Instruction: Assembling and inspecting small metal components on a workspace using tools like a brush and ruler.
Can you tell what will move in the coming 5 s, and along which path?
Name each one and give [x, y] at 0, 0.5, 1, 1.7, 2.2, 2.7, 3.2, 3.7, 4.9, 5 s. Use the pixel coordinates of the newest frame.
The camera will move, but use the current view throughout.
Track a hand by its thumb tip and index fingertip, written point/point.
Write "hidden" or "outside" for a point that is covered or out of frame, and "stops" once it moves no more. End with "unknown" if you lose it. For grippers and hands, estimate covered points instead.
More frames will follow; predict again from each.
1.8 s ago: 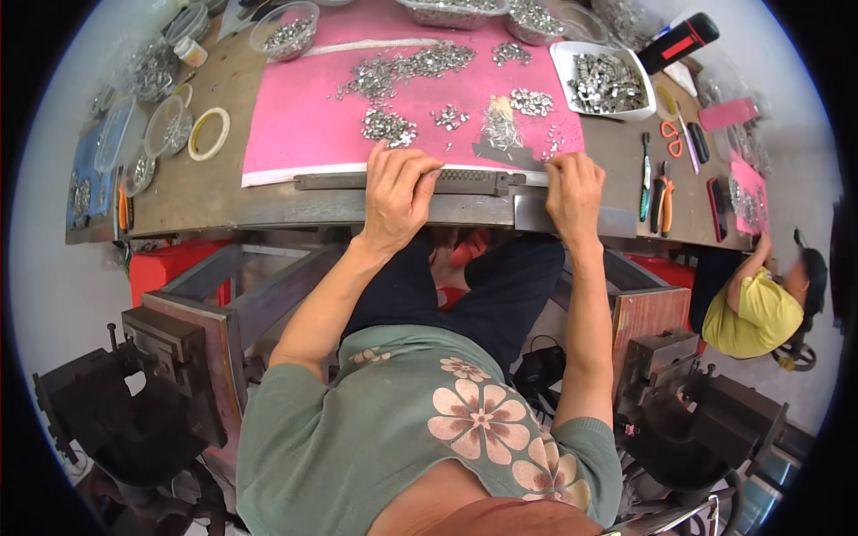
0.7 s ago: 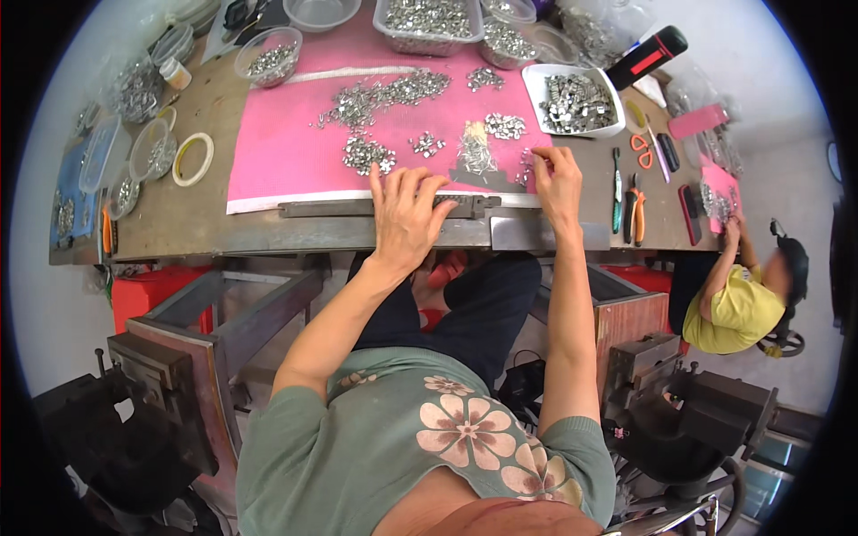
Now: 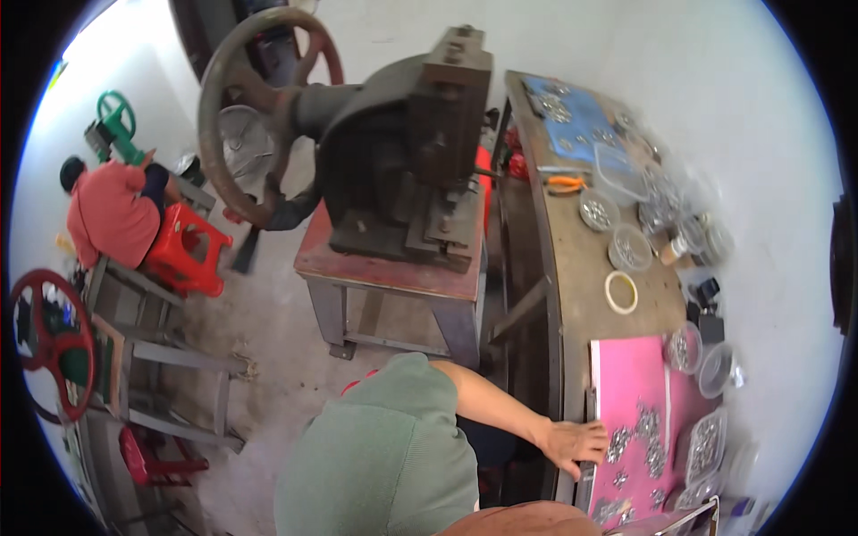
left hand: [570, 480]/[595, 463] [568, 461]/[586, 451] [569, 467]/[591, 458] [580, 463]/[598, 455] [618, 419]/[632, 417] [617, 418]/[622, 415] [611, 421]/[616, 420] [610, 420]/[615, 414] [587, 473]/[592, 470] [582, 477]/[588, 475]
right hand: [614, 532]/[624, 533] [602, 518]/[605, 517] [574, 514]/[580, 515] [576, 508]/[584, 511] [612, 465]/[617, 461] [611, 461]/[616, 459] [586, 488]/[591, 488] [580, 486]/[588, 482] [602, 470]/[604, 473] [598, 482]/[602, 484]

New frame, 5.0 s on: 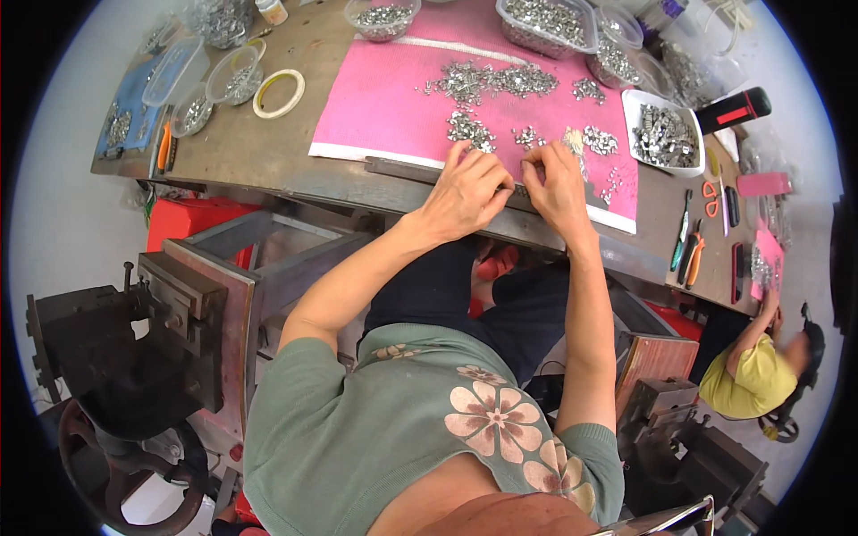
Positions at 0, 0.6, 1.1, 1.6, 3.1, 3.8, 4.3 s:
left hand: [505, 191]/[504, 184] [500, 191]/[502, 182] [443, 139]/[442, 133] [447, 138]/[442, 134] [439, 138]/[435, 134] [492, 174]/[493, 167] [511, 192]/[511, 185]
right hand: [525, 166]/[530, 162] [522, 200]/[523, 190] [498, 139]/[500, 132] [501, 139]/[504, 134] [527, 185]/[526, 177] [532, 156]/[535, 152] [534, 205]/[535, 195]

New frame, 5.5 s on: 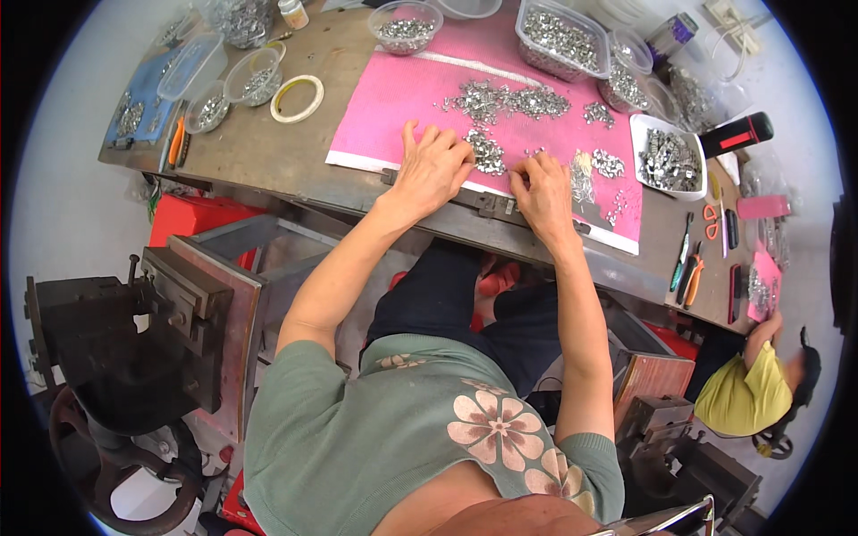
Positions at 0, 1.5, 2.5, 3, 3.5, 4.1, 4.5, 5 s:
left hand: [470, 165]/[466, 161] [468, 160]/[465, 158] [537, 171]/[534, 165] [511, 126]/[511, 119] [484, 224]/[477, 201] [484, 221]/[478, 199] [531, 183]/[538, 148] [507, 178]/[512, 172]
right hand: [514, 174]/[518, 170] [548, 219]/[553, 215] [566, 233]/[573, 219] [566, 232]/[572, 218] [555, 239]/[572, 226] [557, 239]/[573, 225] [548, 176]/[551, 160] [557, 193]/[556, 182]

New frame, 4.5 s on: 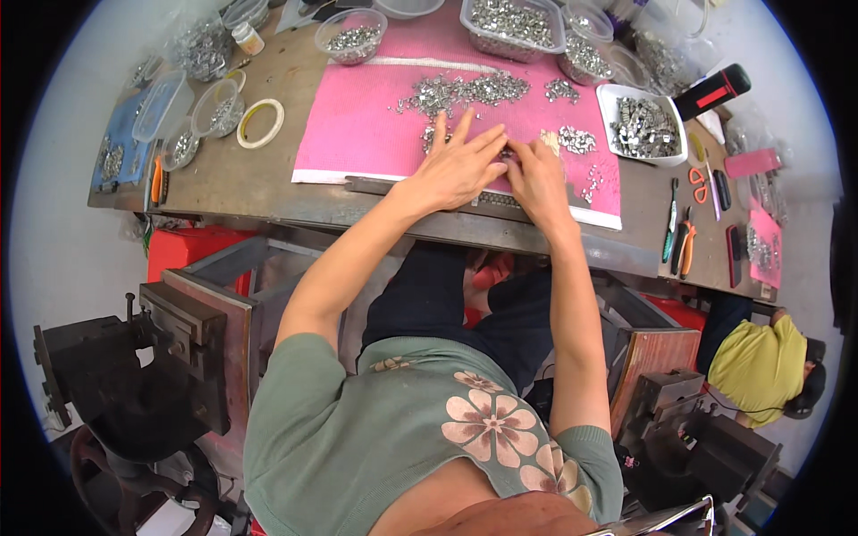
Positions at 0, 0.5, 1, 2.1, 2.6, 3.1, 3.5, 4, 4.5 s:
left hand: [498, 173]/[502, 136] [472, 171]/[477, 164] [487, 161]/[494, 156] [481, 206]/[481, 189] [479, 162]/[478, 155] [485, 154]/[483, 146] [490, 173]/[485, 165] [498, 203]/[495, 193] [486, 154]/[485, 149]
right hand: [516, 163]/[517, 147] [528, 179]/[525, 168] [516, 176]/[517, 166] [503, 200]/[506, 192] [508, 173]/[516, 169] [504, 197]/[504, 190] [505, 167]/[505, 161] [513, 203]/[517, 197] unknown

